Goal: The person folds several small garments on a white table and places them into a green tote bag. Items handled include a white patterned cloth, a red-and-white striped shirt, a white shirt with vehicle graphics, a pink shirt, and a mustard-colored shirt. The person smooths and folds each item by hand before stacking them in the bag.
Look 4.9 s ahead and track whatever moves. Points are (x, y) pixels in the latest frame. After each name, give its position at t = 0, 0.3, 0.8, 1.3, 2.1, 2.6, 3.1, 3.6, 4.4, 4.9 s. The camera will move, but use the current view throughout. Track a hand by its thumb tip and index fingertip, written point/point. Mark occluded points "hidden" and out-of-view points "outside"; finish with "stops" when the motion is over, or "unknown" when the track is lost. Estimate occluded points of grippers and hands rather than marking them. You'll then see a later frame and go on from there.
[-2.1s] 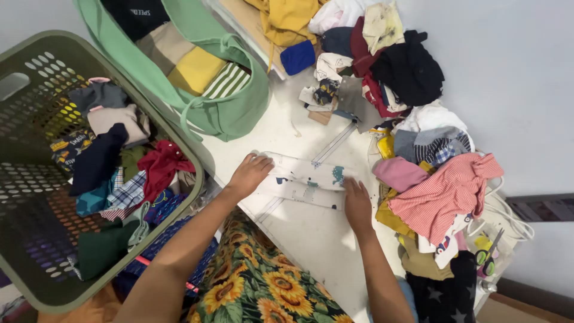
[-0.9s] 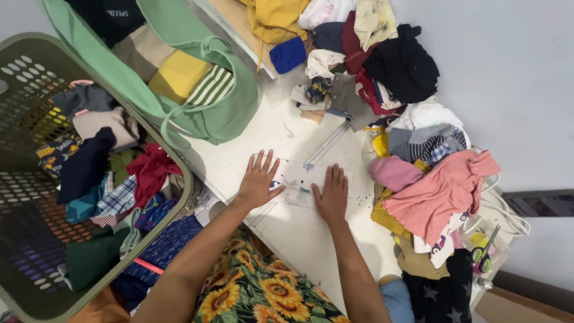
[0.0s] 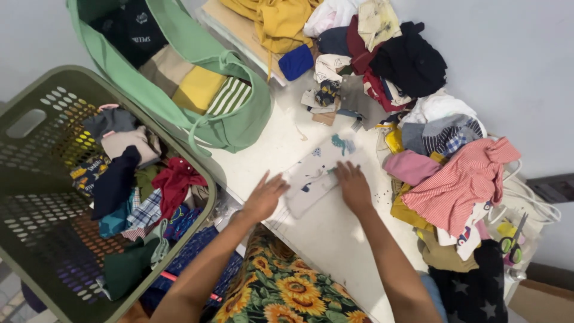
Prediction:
white patterned cloth: (317, 172) (322, 168) (326, 168) (328, 172) (327, 173) (328, 170) (328, 169) (331, 170) (330, 164) (327, 179)
left hand: (271, 194)/(289, 184) (289, 201)/(297, 190) (297, 198)/(304, 187) (303, 183)/(306, 175) (316, 177)/(311, 176) (314, 175)/(315, 168) (315, 175)/(312, 164) (313, 182)/(320, 175) (314, 188)/(322, 171) (320, 172)/(308, 173)
right hand: (346, 182)/(336, 167) (337, 178)/(330, 163) (301, 236)/(308, 194) (310, 237)/(312, 195) (331, 184)/(331, 186) (333, 180)/(341, 180) (333, 178)/(343, 181) (340, 180)/(350, 181) (332, 199)/(333, 173) (334, 187)/(343, 185)

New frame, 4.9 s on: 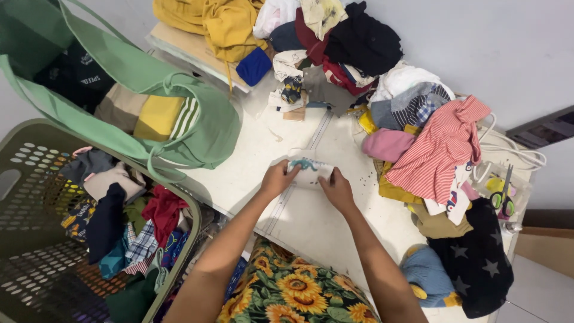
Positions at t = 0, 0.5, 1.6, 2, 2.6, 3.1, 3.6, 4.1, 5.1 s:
white patterned cloth: (309, 172) (303, 169) (293, 181) (297, 201) (284, 177) (104, 157) (149, 152) (155, 109) (107, 156)
green tote bag: (123, 94) (123, 94) (123, 94) (123, 94) (123, 94) (123, 94) (165, 149) (135, 150) (88, 147)
left hand: (300, 167)/(290, 171) (298, 162)/(288, 168) (303, 181)/(292, 170) (297, 190)/(295, 180) (219, 223)/(219, 187) (24, 204)/(8, 194) (108, 172)/(109, 158) (62, 187)/(64, 185) (32, 188)/(24, 185)
right hand: (318, 179)/(326, 175) (314, 172)/(321, 153) (307, 177)/(305, 165) (310, 186)/(316, 173) (305, 162)/(301, 153) (154, 120)/(151, 105) (175, 135)/(173, 123) (180, 88)/(180, 76) (117, 150)/(116, 142)

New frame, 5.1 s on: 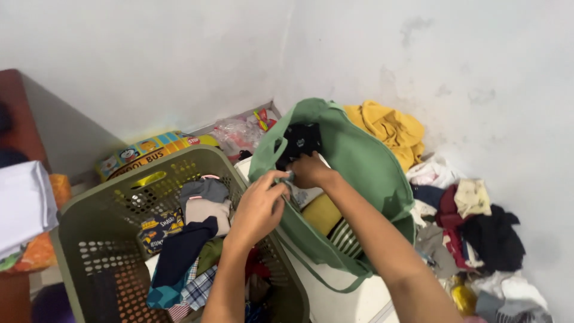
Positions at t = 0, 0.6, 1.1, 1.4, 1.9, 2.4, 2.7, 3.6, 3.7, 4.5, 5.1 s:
white patterned cloth: (303, 189) (327, 176) (303, 178) (301, 176) (314, 187) (315, 180) stops
green tote bag: (330, 188) (332, 185) (320, 192) (320, 192) (320, 192) (316, 188) (326, 189) (395, 251) stops
left hand: (280, 200)/(283, 197) (319, 172)/(324, 159) (286, 162)/(297, 143) (285, 158)/(296, 141) (309, 170)/(305, 148) (324, 223)/(335, 193) (331, 221)/(336, 190) (383, 229)/(375, 207) (446, 265)/(441, 242) outside outside
right hand: (296, 181)/(291, 171) (283, 192)/(295, 163) (292, 194)/(296, 173) (289, 191)/(295, 170) (335, 171)/(339, 162) (388, 165)/(385, 164) (374, 173)/(380, 176) (504, 320)/(495, 303) outside outside outside

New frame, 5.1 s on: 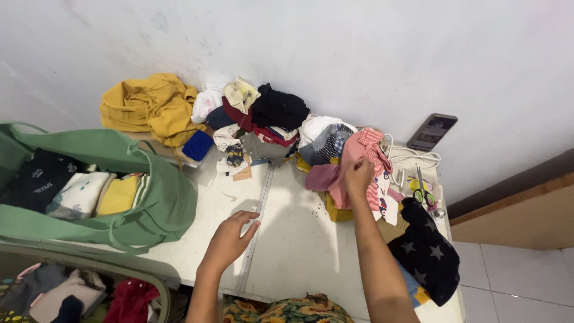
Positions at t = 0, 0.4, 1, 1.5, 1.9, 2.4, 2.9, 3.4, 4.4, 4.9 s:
red-and-white striped shirt: (361, 161) (350, 163) (311, 234) (278, 214) (273, 212) (245, 214) (272, 217) (238, 187) (240, 210) (241, 205)
left hand: (259, 223)/(258, 217) (265, 220)/(266, 212) (289, 210)/(282, 170) (236, 214)/(229, 207) (213, 192)/(204, 186) (190, 207)/(194, 198) (201, 187)/(207, 183) (201, 217)/(197, 194) (243, 242)/(243, 226) (248, 246)/(243, 226)
right hand: (352, 161)/(356, 166) (365, 132)/(364, 135) (311, 185)/(308, 182) (313, 177)/(309, 174) (317, 187)/(314, 174) (333, 177)/(332, 173) (334, 171)/(336, 166) (332, 176)/(331, 169) (246, 234)/(237, 220) (282, 235)/(290, 213)

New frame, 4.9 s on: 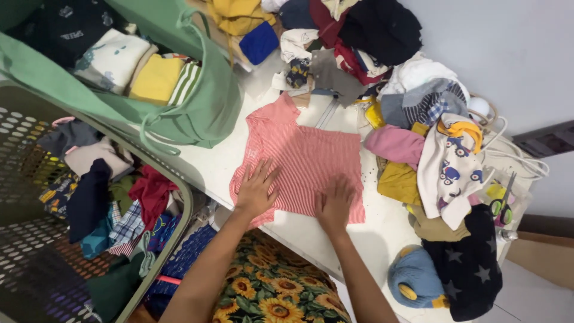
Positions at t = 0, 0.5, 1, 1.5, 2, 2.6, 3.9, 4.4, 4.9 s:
red-and-white striped shirt: (303, 166) (323, 176) (323, 176) (323, 176) (323, 176) (323, 176) (305, 175) (298, 175) (298, 175)
left hand: (278, 189)/(280, 166) (327, 195)/(335, 166) (305, 194)/(309, 175) (292, 192)/(291, 166) (290, 191)/(290, 164) (295, 167)/(296, 145) (303, 166)/(300, 138) (287, 158)/(289, 137) (283, 158)/(281, 137)
right hand: (318, 191)/(336, 173) (322, 199)/(337, 179) (309, 189)/(320, 170) (340, 193)/(353, 174) (341, 195)/(357, 176) (337, 153)/(339, 149) (344, 141)/(350, 141) (296, 163)/(300, 142) (324, 159)/(333, 141)

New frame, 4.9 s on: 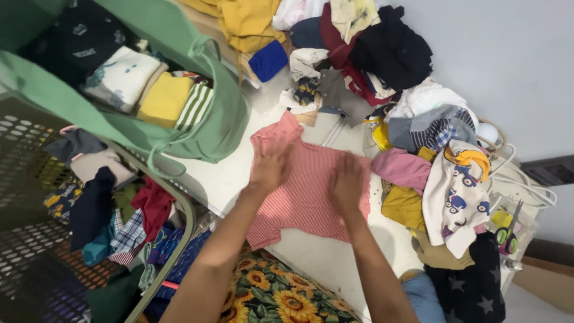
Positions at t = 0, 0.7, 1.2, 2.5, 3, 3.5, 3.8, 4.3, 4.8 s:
red-and-white striped shirt: (307, 186) (307, 186) (304, 193) (309, 175) (307, 175) (309, 178) stops
left hand: (291, 166)/(290, 144) (274, 194)/(274, 175) (255, 242)/(244, 241) (259, 172)/(246, 161) (250, 183)/(250, 175) (283, 188)/(284, 164) (285, 188)/(286, 163) (285, 144)/(280, 124) (279, 135)/(276, 128)
right hand: (332, 169)/(343, 152) (339, 198)/(347, 179) (344, 256)/(352, 239) (365, 196)/(368, 191) (360, 195)/(367, 186) (286, 179)/(291, 159) (331, 180)/(337, 159) (345, 168)/(350, 148) (351, 157)/(351, 154)

